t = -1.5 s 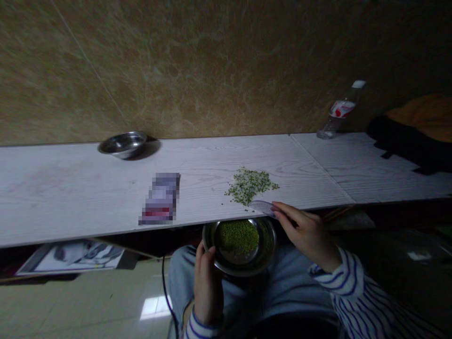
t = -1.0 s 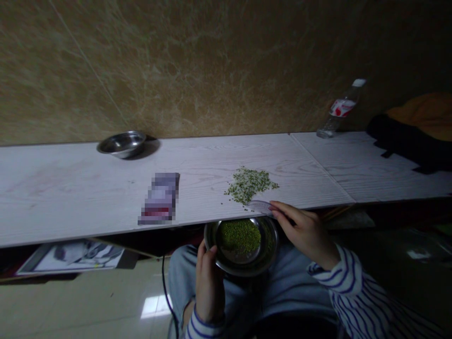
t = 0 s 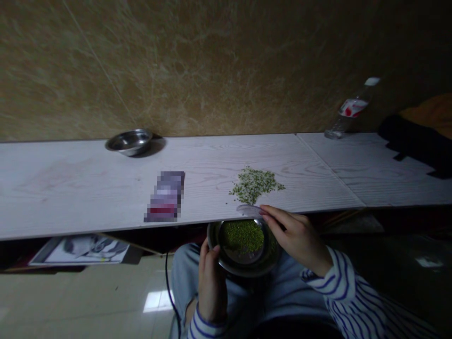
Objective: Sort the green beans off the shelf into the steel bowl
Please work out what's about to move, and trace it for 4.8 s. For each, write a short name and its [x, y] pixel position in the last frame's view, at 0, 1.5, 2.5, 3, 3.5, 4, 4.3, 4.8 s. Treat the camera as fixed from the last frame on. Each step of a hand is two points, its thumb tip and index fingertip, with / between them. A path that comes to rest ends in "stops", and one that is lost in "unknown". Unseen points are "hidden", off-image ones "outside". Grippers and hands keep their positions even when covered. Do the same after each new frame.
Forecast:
large steel bowl: [243, 246] [234, 241] [234, 240] [238, 240] [243, 242] stops
clear plastic semicircular scraper: [250, 211] [243, 194] [238, 194] [249, 199] [255, 208] [251, 204] [250, 204] [247, 207]
left hand: [216, 243]/[219, 232] [207, 239]/[208, 229] [205, 239]/[206, 228] [210, 238]/[211, 227] [216, 239]/[215, 226] stops
right hand: [267, 214]/[257, 207] [255, 199]/[248, 191] [250, 197]/[243, 190] [263, 204]/[258, 197] [270, 213]/[264, 207] [264, 210]/[258, 203] [264, 209]/[258, 202] [260, 210]/[254, 203]

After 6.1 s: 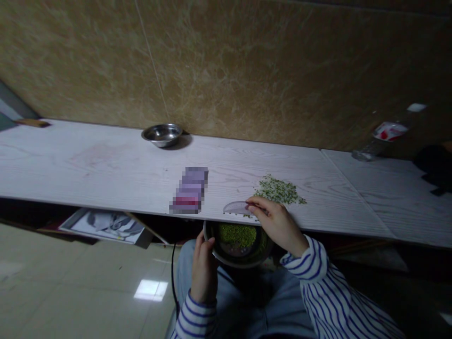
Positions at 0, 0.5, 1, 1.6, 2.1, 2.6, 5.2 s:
large steel bowl: [237, 242] [244, 245] [258, 252] [258, 249] [268, 253] hidden hidden
clear plastic semicircular scraper: [237, 208] [249, 208] [251, 218] [297, 215] [296, 185] [303, 184] [268, 198]
left hand: [212, 236]/[214, 227] [219, 239]/[219, 228] [232, 252]/[229, 236] [238, 254]/[231, 237] [246, 247]/[241, 235] unknown
right hand: [251, 206]/[243, 204] [263, 211]/[256, 205] [267, 223]/[260, 215] [311, 221]/[305, 212] [310, 188]/[306, 184] [314, 187]/[313, 186] [279, 199]/[273, 196]

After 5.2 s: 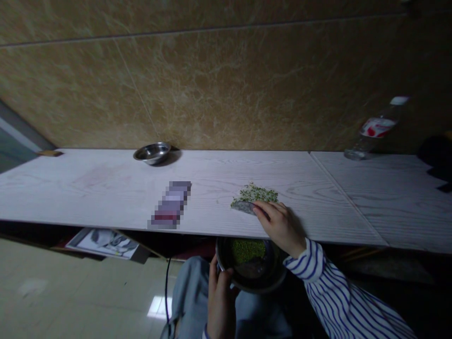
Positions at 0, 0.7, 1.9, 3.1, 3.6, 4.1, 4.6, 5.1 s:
clear plastic semicircular scraper: [245, 207] [254, 198] [251, 209] [277, 219] [273, 221] [272, 217] [267, 219] [265, 221]
right hand: [256, 207]/[251, 205] [267, 200]/[261, 196] [265, 211]/[257, 208] [290, 223]/[283, 218] [286, 223]/[280, 219] [285, 222]/[280, 215] [280, 222]/[274, 216] [279, 223]/[271, 218]

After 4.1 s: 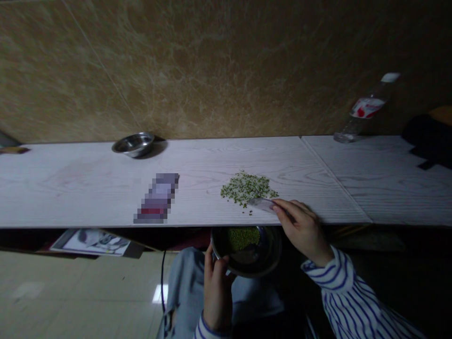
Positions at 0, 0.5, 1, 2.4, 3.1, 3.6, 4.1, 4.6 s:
clear plastic semicircular scraper: [263, 204] [258, 206] [257, 208] [252, 204] [257, 204] [244, 211] [247, 205] [258, 196]
right hand: [276, 208]/[271, 202] [272, 208]/[265, 203] [270, 210]/[262, 205] [266, 208]/[258, 203] [269, 206]/[264, 201] [260, 212]/[253, 207] [259, 209]/[255, 203] [270, 199]/[265, 193]

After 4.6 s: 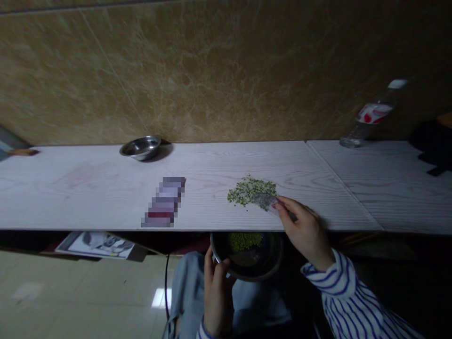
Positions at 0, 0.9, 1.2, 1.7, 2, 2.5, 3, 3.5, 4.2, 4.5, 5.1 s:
clear plastic semicircular scraper: [266, 202] [249, 207] [252, 203] [255, 206] [250, 207] [249, 212] [259, 216] [267, 219] [260, 222] [259, 219] [258, 223]
right hand: [279, 205]/[273, 198] [264, 208]/[256, 203] [265, 205]/[257, 200] [269, 209]/[260, 203] [264, 208]/[255, 204] [264, 213]/[256, 208] [275, 219]/[267, 213] [284, 223]/[277, 217] [276, 226]/[269, 218] stops

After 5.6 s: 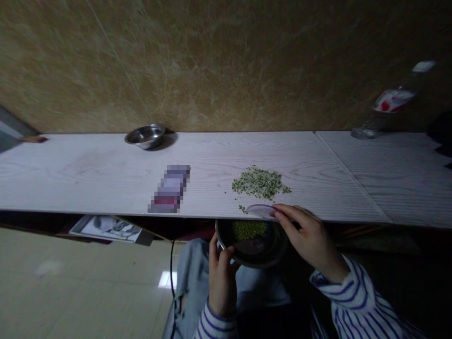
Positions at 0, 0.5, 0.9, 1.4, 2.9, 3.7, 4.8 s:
clear plastic semicircular scraper: [261, 212] [259, 212] [262, 209] [260, 206] [255, 207] [254, 205] [249, 209]
right hand: [277, 213]/[270, 208] [275, 215]/[268, 208] [279, 213]/[273, 206] [276, 210]/[270, 202] [271, 209]/[264, 203] [269, 206]/[261, 200] [264, 207]/[256, 204]

